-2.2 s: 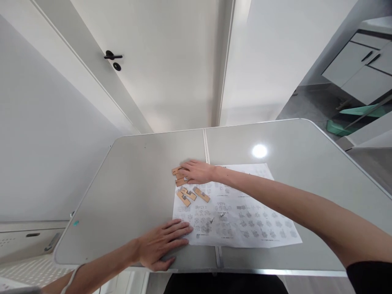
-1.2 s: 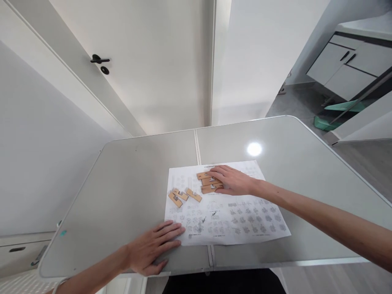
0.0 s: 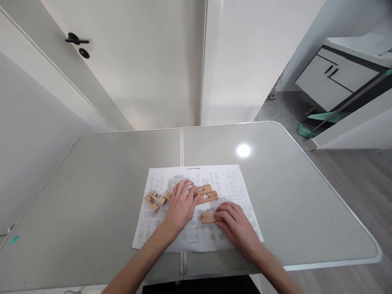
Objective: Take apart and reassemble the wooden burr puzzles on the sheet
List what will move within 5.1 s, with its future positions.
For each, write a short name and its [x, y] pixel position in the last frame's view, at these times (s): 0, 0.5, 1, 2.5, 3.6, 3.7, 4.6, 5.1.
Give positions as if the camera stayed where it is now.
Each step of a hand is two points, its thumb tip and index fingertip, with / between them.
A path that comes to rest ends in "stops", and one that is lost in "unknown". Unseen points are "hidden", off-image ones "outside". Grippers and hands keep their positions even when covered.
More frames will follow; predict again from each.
flat slotted brown wooden puzzle piece: [209, 217] [209, 215] [211, 207] [200, 215] [204, 220] stops
flat notched brown wooden puzzle piece: [203, 189] [204, 189] [198, 195] [190, 204] [195, 208] [195, 207] [202, 210] [206, 212]
left hand: [197, 195]/[199, 190] [203, 189]/[198, 192] [200, 200]/[201, 196] [188, 220]/[190, 200] [187, 222]/[199, 202] [187, 221]/[197, 199] [190, 227]/[202, 206] [193, 229]/[204, 208]
right hand: [219, 219]/[215, 221] [219, 215]/[217, 219] [220, 207]/[218, 208] [204, 214]/[202, 215] [202, 225]/[206, 244] [203, 223]/[204, 240] stops

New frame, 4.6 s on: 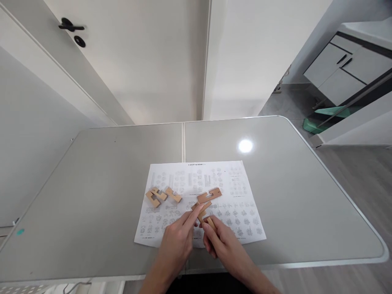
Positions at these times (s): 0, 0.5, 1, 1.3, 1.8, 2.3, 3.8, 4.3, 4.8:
flat slotted brown wooden puzzle piece: [207, 220] [207, 218] [207, 219] [207, 218] [204, 222] [195, 228] [198, 252] [200, 251] [198, 255]
flat notched brown wooden puzzle piece: [204, 207] [207, 209] [208, 210] [208, 209] [199, 218] [190, 217] [191, 235] [194, 228] [196, 233]
flat notched brown wooden puzzle piece: [209, 195] [209, 195] [209, 195] [209, 195] [209, 195] [209, 196] [199, 226] [196, 231] [195, 238]
left hand: [191, 224]/[204, 204] [194, 226]/[206, 206] [195, 228]/[207, 207] [195, 227]/[206, 206] [193, 210]/[205, 210] [184, 207]/[195, 207] [188, 219]/[198, 229] [191, 218]/[201, 215] [193, 217]/[203, 216]
right hand: [203, 221]/[204, 237] [203, 221]/[205, 235] [203, 222]/[207, 237] [202, 220]/[206, 235] [197, 227]/[203, 242] [220, 201]/[215, 193] [207, 218]/[209, 219] [203, 226]/[204, 225] [202, 235]/[207, 232]

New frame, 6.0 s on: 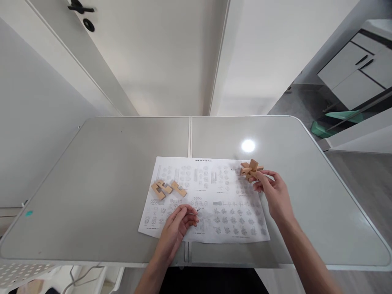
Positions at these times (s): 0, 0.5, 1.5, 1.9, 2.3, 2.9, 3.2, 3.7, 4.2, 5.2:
pale notched wooden puzzle block: [158, 191] [158, 191] [158, 191] [158, 191] [164, 193] [173, 195] [173, 196] [190, 202] stops
pale notched wooden puzzle block: [165, 187] [165, 187] [165, 187] [165, 187] [169, 188] [176, 191] [176, 192] [194, 198] [205, 204] [205, 203]
pale notched wooden puzzle block: [179, 189] [179, 189] [179, 189] [179, 189] [179, 189] [179, 187] [180, 188] [198, 194] [213, 201] [213, 201]
left hand: [188, 207]/[192, 212] [188, 206]/[192, 211] [189, 206]/[193, 212] [179, 204]/[177, 204] [186, 196]/[170, 177] [184, 192]/[176, 177] [184, 194]/[176, 179] [202, 204]/[194, 184] [217, 218]/[210, 187] [198, 214]/[188, 190]
right hand: [257, 171]/[261, 175] [254, 165]/[259, 171] [227, 199]/[229, 206] [223, 202]/[224, 208] [223, 201]/[223, 208] [222, 202]/[223, 209] [222, 202]/[223, 208] [222, 202]/[222, 207] [222, 202]/[222, 207] [215, 210]/[215, 202]

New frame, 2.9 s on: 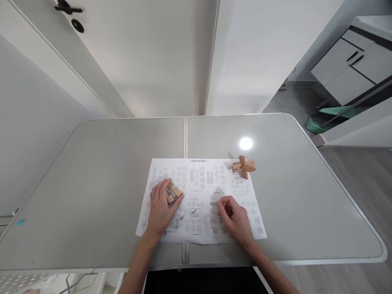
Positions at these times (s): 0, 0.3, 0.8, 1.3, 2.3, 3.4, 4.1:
pale notched wooden puzzle block: [169, 198] [169, 198] [186, 204] [186, 204] [187, 205] [187, 207] [193, 226]
pale notched wooden puzzle block: [172, 194] [172, 194] [190, 200] [202, 206] [201, 205] [189, 210] [193, 216]
pale notched wooden puzzle block: [175, 189] [176, 190] [194, 196] [209, 203] [209, 202] [206, 198] [206, 198]
left hand: [180, 194]/[172, 180] [180, 196]/[172, 181] [199, 205]/[190, 185] [213, 218]/[206, 188] [195, 215]/[185, 192] [195, 218]/[187, 195] [202, 239]/[194, 209]
right hand: [218, 202]/[220, 209] [219, 203]/[219, 209] [219, 203]/[219, 208] [218, 202]/[219, 208] [212, 211]/[211, 203] [199, 215]/[192, 207] [204, 220]/[199, 214]

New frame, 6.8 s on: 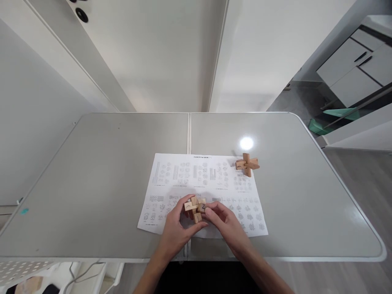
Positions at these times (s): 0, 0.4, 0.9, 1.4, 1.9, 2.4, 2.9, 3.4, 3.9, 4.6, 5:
pale notched wooden puzzle block: [196, 212] [200, 223] [200, 221] [231, 193] [251, 187] stops
pale notched wooden puzzle block: [192, 205] [197, 213] [195, 216] [229, 190] [249, 186] stops
pale notched wooden puzzle block: [202, 207] [202, 216] [202, 217] [233, 188] [254, 184] stops
left hand: [205, 221]/[195, 197] [210, 234]/[203, 205] [209, 232]/[203, 203] [185, 208]/[183, 194] [152, 193]/[152, 190] [152, 195]/[153, 192] [152, 198]/[154, 195] [151, 201]/[154, 197] [150, 203]/[153, 199] [150, 200]/[153, 198] [139, 200]/[142, 198]
right hand: [207, 208]/[205, 211] [208, 218]/[211, 209] [207, 212]/[203, 223] [235, 192]/[230, 200] [251, 189]/[251, 194] [248, 197]/[246, 209] [231, 214]/[230, 225] [231, 216]/[229, 225] [231, 218]/[228, 225] [229, 212]/[227, 222] [229, 209]/[226, 220]

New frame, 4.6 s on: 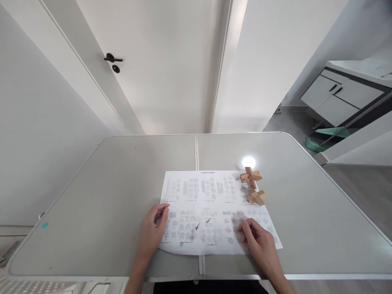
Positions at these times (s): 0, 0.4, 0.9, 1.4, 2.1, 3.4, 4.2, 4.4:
flat slotted brown wooden puzzle piece: [247, 177] [247, 177] [247, 177] [247, 177] [247, 177] [245, 175] [215, 190] [213, 189]
flat notched brown wooden puzzle piece: [251, 176] [251, 176] [251, 176] [251, 176] [251, 176] [248, 175] [211, 193] [209, 193]
flat notched brown wooden puzzle piece: [253, 176] [253, 176] [253, 176] [253, 176] [253, 176] [251, 173] [210, 188] [208, 187]
left hand: [167, 210]/[168, 208] [158, 209]/[159, 208] [160, 182]/[161, 182] [173, 164]/[174, 165] [174, 167]/[175, 168] [174, 169]/[175, 170] [217, 204]/[212, 176] [215, 203]/[209, 176]
right hand: [242, 220]/[241, 233] [242, 218]/[240, 231] [228, 192]/[228, 204] [230, 181]/[230, 183] [237, 176]/[232, 170] [237, 174]/[235, 174] [211, 194]/[213, 204] [212, 192]/[212, 201]

